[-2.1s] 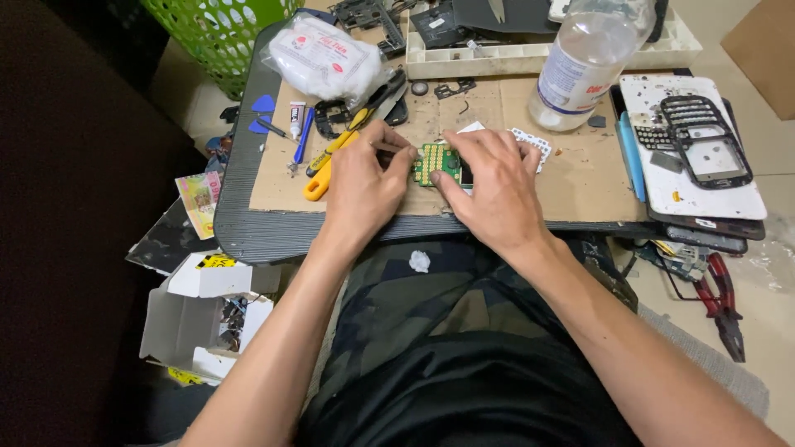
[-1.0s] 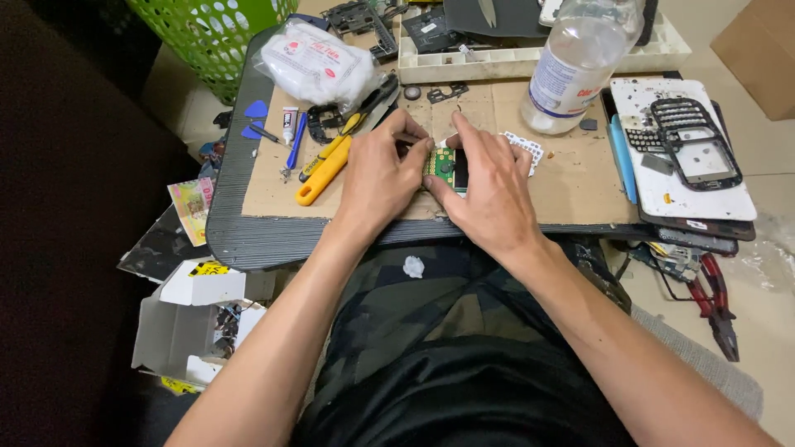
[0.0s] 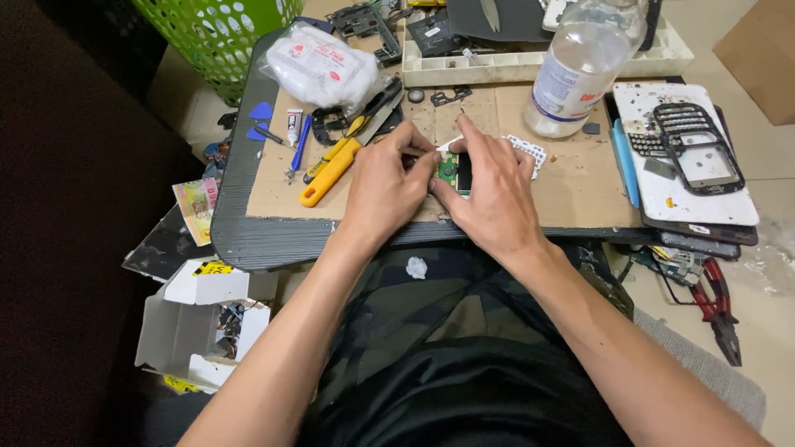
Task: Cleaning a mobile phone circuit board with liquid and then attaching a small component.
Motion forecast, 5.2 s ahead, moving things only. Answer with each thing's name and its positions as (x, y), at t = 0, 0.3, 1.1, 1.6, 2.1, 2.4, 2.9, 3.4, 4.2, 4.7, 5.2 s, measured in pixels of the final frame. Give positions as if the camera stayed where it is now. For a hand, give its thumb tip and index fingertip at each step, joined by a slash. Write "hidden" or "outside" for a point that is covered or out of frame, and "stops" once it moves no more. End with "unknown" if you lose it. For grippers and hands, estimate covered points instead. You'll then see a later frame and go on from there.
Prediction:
metal tweezers: (417, 151) (416, 144) (420, 153) (418, 145) (414, 144) (420, 152) (411, 149) (397, 148) (403, 154) (417, 162) (414, 163)
left hand: (433, 157)/(433, 154) (431, 152)/(431, 146) (435, 159)/(434, 153) (440, 157)/(438, 152) (434, 155)/(434, 150) (435, 160)/(434, 155) (424, 152)/(423, 147) (427, 156)/(424, 155) (431, 163)/(430, 157) (437, 174)/(439, 167) (432, 178)/(433, 170)
right hand: (434, 181)/(460, 117) (432, 180)/(460, 117) (432, 184)/(461, 112) (432, 185)/(463, 109) (431, 187)/(464, 108) (430, 187)/(462, 108) (427, 188)/(457, 115) (430, 179)/(444, 156) (459, 164)/(465, 137) (466, 173)/(456, 150) (467, 172)/(457, 150)

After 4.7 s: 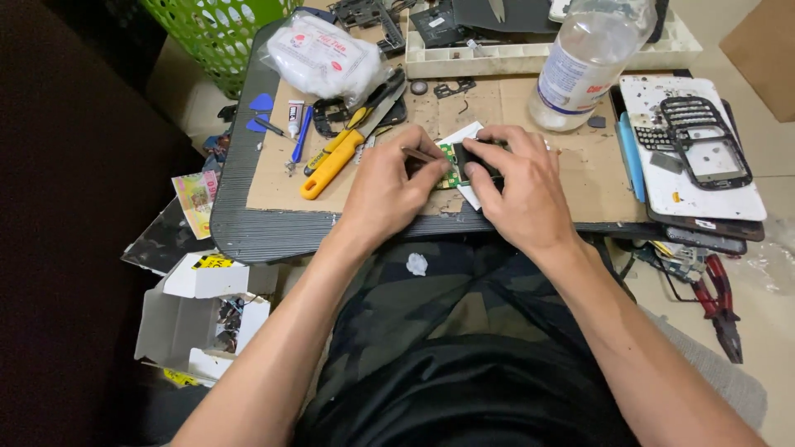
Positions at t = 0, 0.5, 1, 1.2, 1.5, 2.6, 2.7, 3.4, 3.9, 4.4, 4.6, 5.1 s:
metal tweezers: (421, 155) (418, 156) (413, 156) (413, 158) (412, 161) (404, 160) (403, 162) (396, 162) (379, 156) (374, 154) (384, 153) (388, 155)
left hand: (442, 167)/(444, 161) (437, 172)/(438, 164) (437, 173)/(439, 165) (434, 170)/(435, 164) (433, 176)/(433, 169) (428, 176)/(427, 170) (422, 173)/(423, 168) (417, 176)/(420, 170) (405, 166)/(407, 160) (397, 161)/(398, 156) (404, 160)/(406, 155) (406, 159)/(405, 155)
right hand: (471, 167)/(461, 143) (472, 166)/(463, 144) (471, 167)/(460, 145) (468, 166)/(461, 146) (465, 165)/(460, 147) (465, 165)/(461, 144) (463, 165)/(461, 144) (464, 165)/(461, 143) (466, 162)/(462, 140) (459, 174)/(464, 142) (454, 180)/(474, 146) (448, 182)/(475, 152)

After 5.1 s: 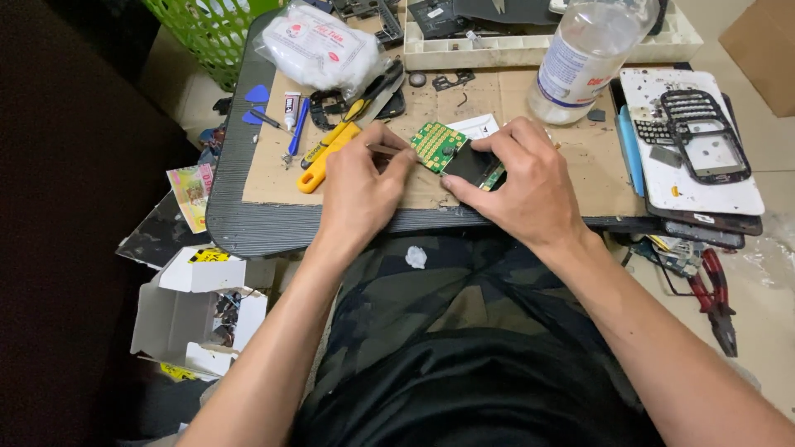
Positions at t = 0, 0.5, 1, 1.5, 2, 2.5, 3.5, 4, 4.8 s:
metal tweezers: (388, 150) (388, 152) (382, 144) (386, 138) (395, 142) (402, 145) (416, 144) stops
left hand: (406, 155)/(405, 151) (404, 156)/(405, 150) (405, 152)/(404, 147) (406, 146)/(407, 142) (418, 151)/(419, 147) (425, 152)/(424, 147) (439, 155)/(439, 151) stops

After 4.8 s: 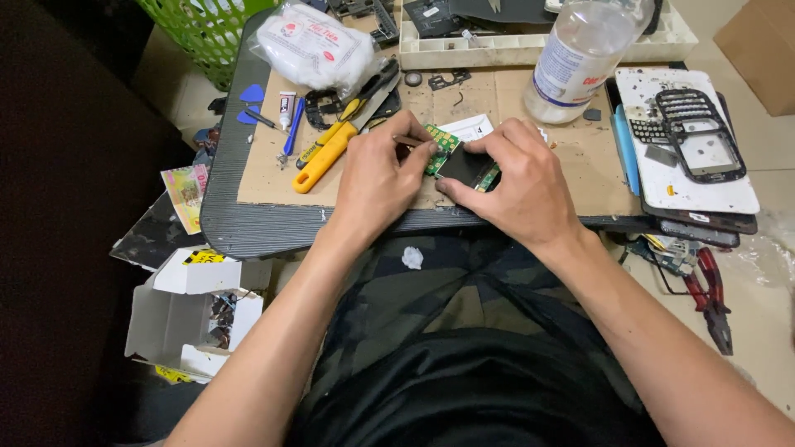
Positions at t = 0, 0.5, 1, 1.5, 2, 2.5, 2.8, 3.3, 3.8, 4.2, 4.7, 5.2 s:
metal tweezers: (410, 142) (416, 146) (414, 154) (408, 157) (404, 153) (409, 149) (415, 154) (407, 140) (411, 135) (390, 136) (399, 135) (401, 132)
left hand: (430, 154)/(432, 149) (434, 155)/(435, 153) (430, 160)/(431, 157) (427, 158)/(428, 157) (428, 159)/(429, 156) (430, 157)/(430, 154) (433, 160)/(434, 157) (424, 146)/(425, 143) (426, 139)/(425, 135) (410, 142)/(409, 140) (412, 133)/(412, 131) (421, 140)/(421, 136)

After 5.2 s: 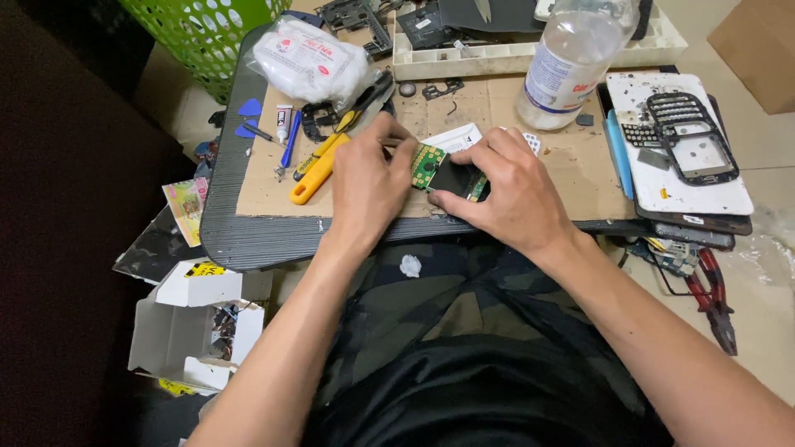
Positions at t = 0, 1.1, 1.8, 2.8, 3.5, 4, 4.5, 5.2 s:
metal tweezers: (394, 142) (391, 143) (389, 146) (396, 162) (359, 151) (376, 160) (388, 172) (388, 180)
left hand: (414, 149)/(414, 145) (415, 152)/(414, 148) (411, 154)/(410, 150) (405, 158)/(405, 154) (374, 149)/(375, 145) (398, 165)/(398, 160) (397, 171)/(398, 166) (399, 178)/(398, 173)

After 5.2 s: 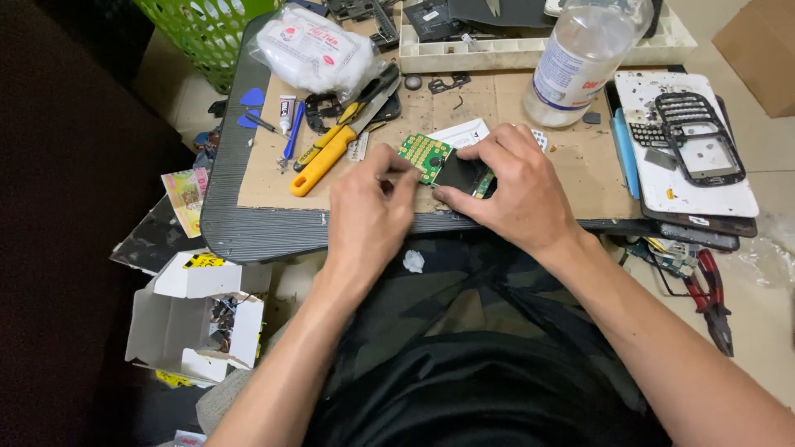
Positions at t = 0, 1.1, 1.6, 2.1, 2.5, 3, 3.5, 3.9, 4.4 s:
metal tweezers: (393, 176) (384, 161) (398, 155) (399, 156) (383, 144) (380, 142) (393, 138) (389, 135) (390, 142)
left hand: (403, 174)/(403, 169) (408, 165)/(410, 163) (413, 158)/(412, 154) (417, 158)/(419, 155) (396, 147)/(398, 144) (400, 149)/(401, 146) (414, 147)/(414, 144) (413, 145)/(413, 140) (409, 147)/(408, 142)
right hand: (441, 189)/(460, 156) (442, 187)/(463, 155) (440, 188)/(461, 157) (441, 190)/(460, 158) (440, 188)/(459, 156) (438, 190)/(459, 157) (438, 190)/(459, 156) (439, 191)/(458, 158) (442, 188)/(438, 163)

